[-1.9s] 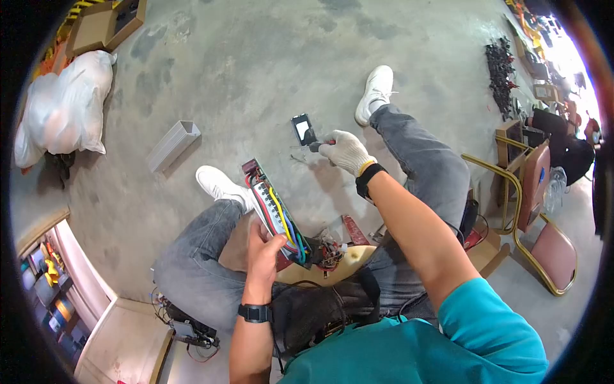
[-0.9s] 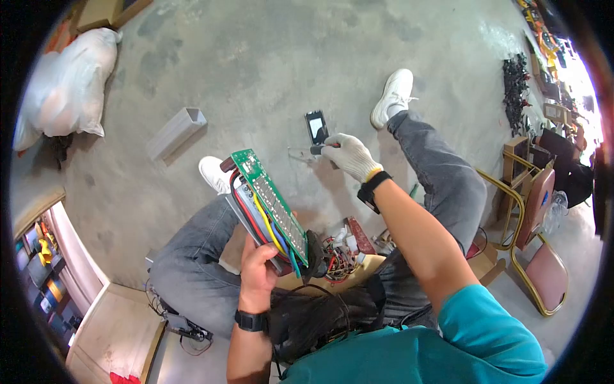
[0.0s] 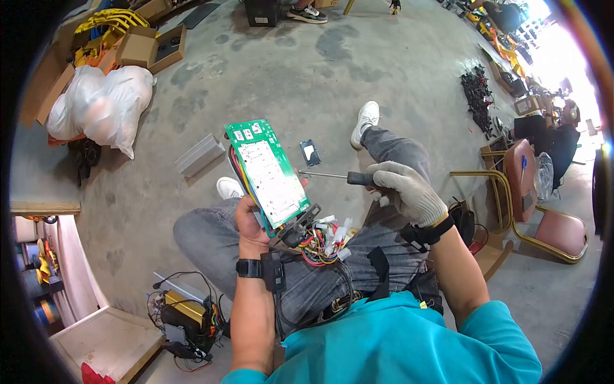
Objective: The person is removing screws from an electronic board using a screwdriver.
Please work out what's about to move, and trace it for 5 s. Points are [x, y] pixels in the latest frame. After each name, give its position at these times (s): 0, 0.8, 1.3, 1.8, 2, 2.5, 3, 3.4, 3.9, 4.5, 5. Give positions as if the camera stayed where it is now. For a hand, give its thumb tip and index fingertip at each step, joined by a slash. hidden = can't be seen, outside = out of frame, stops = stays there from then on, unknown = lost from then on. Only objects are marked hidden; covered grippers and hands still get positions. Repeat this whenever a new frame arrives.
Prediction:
green circuit board with colored wires: [267, 177] [266, 174] [269, 174] [270, 174] [271, 174] [274, 175] [279, 176] [285, 176] [296, 188] stops
screwdriver with black and red handle: [356, 179] [361, 183] [360, 181] [361, 181] [361, 181] [361, 181] [357, 178] [381, 150] [332, 189] [330, 199] [329, 201]
left hand: [255, 199]/[274, 161] [251, 195]/[272, 161] [256, 194]/[278, 161] [256, 194]/[280, 161] [257, 195]/[279, 162] [260, 197]/[282, 164] [266, 200]/[289, 169] [288, 193]/[279, 182] [300, 207]/[283, 194] [304, 208]/[287, 192] [305, 207]/[290, 194]
right hand: [377, 175]/[366, 175] [381, 180]/[372, 177] [380, 178]/[371, 176] [381, 179]/[372, 177] [381, 179]/[373, 177] [380, 192]/[376, 175] [377, 184]/[378, 165] [408, 158]/[407, 137] [362, 199]/[353, 169] [349, 213]/[341, 193] [351, 217]/[338, 199]

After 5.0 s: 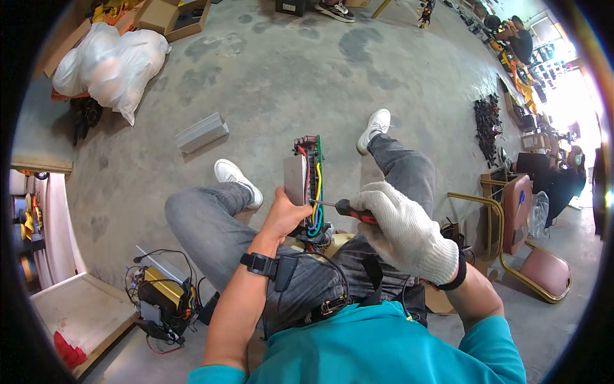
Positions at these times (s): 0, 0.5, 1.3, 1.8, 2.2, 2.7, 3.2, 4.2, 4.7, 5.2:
screwdriver with black and red handle: [344, 207] [343, 208] [345, 203] [340, 201] [344, 203] [345, 199] [347, 197] stops
right hand: [364, 226]/[355, 207] [365, 230]/[351, 208] [359, 220]/[355, 196] [357, 220]/[350, 197] [357, 222]/[352, 191] [361, 207]/[365, 182] [355, 219]/[355, 191] [352, 210]/[355, 183] [357, 206]/[365, 181] [359, 207]/[365, 184]

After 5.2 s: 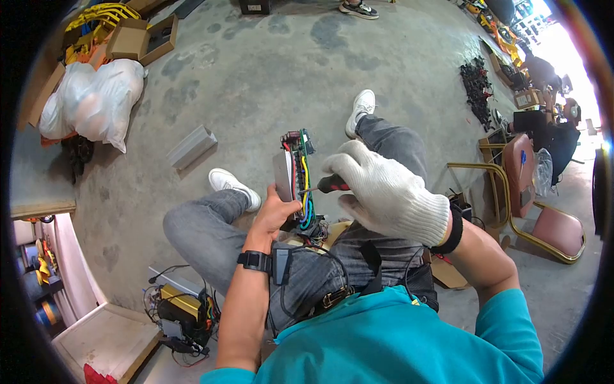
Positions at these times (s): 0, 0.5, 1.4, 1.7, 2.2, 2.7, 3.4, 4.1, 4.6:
green circuit board with colored wires: [296, 180] [297, 180] [294, 181] [295, 182] [280, 188] [275, 183] [262, 163] stops
screwdriver with black and red handle: [326, 185] [327, 186] [326, 189] [339, 168] [340, 124] [325, 162] [324, 167] [319, 160] [324, 159]
left hand: [298, 203]/[285, 185] [300, 202]/[285, 184] [297, 204]/[288, 185] [295, 206]/[287, 186] [283, 211]/[273, 190] [278, 206]/[274, 187] [252, 173]/[272, 172] [256, 177]/[276, 173] [258, 175]/[279, 170]
right hand: [338, 196]/[339, 171] [343, 198]/[340, 170] [342, 204]/[340, 183] [357, 170]/[360, 151] [351, 123]/[350, 134] [324, 159]/[327, 170] [323, 165]/[327, 176] [316, 158]/[321, 168] [324, 157]/[329, 166]

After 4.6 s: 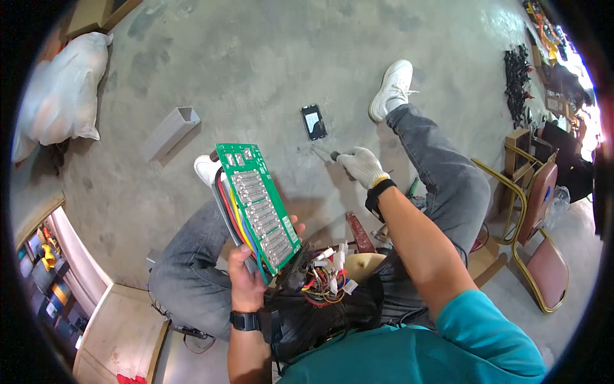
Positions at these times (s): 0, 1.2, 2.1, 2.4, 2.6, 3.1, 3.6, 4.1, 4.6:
green circuit board with colored wires: [256, 208] [257, 253] [258, 243] [261, 242] [262, 239] [268, 239] [279, 221] [307, 221] [307, 227]
screwdriver with black and red handle: [336, 156] [371, 285] [371, 282] [371, 278] [370, 283] [361, 291] [401, 324] [353, 352] [340, 357]
left hand: [246, 250]/[275, 209] [240, 298]/[271, 230] [245, 285]/[278, 234] [249, 281]/[279, 236] [249, 277]/[280, 233] [257, 276]/[282, 232] [280, 258]/[274, 213] [308, 254]/[294, 220] [310, 266]/[295, 229]
right hand: [335, 153]/[340, 163] [390, 290]/[381, 288] [389, 293]/[380, 286] [386, 297]/[382, 276] [390, 297]/[390, 271] [385, 299]/[404, 276] [428, 338]/[455, 320] [376, 356]/[385, 354] [359, 357]/[361, 358]

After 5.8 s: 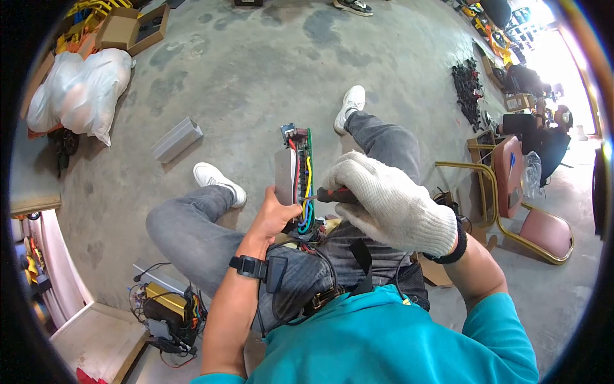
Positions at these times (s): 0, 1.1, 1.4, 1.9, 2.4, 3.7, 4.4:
right hand: [339, 210]/[337, 188] [352, 211]/[339, 176] [351, 212]/[342, 181] [336, 212]/[325, 184] [336, 205]/[334, 181] [338, 202]/[333, 178] [353, 204]/[350, 180]

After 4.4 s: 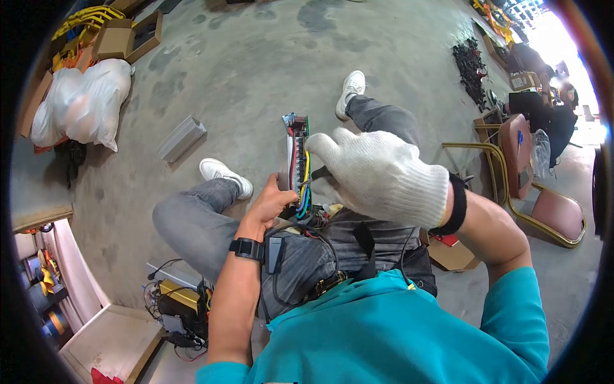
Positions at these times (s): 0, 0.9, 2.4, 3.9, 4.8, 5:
right hand: [345, 185]/[340, 161] [314, 186]/[313, 159] [328, 182]/[326, 151] [339, 176]/[337, 152] [327, 179]/[327, 152] [343, 179]/[335, 152]

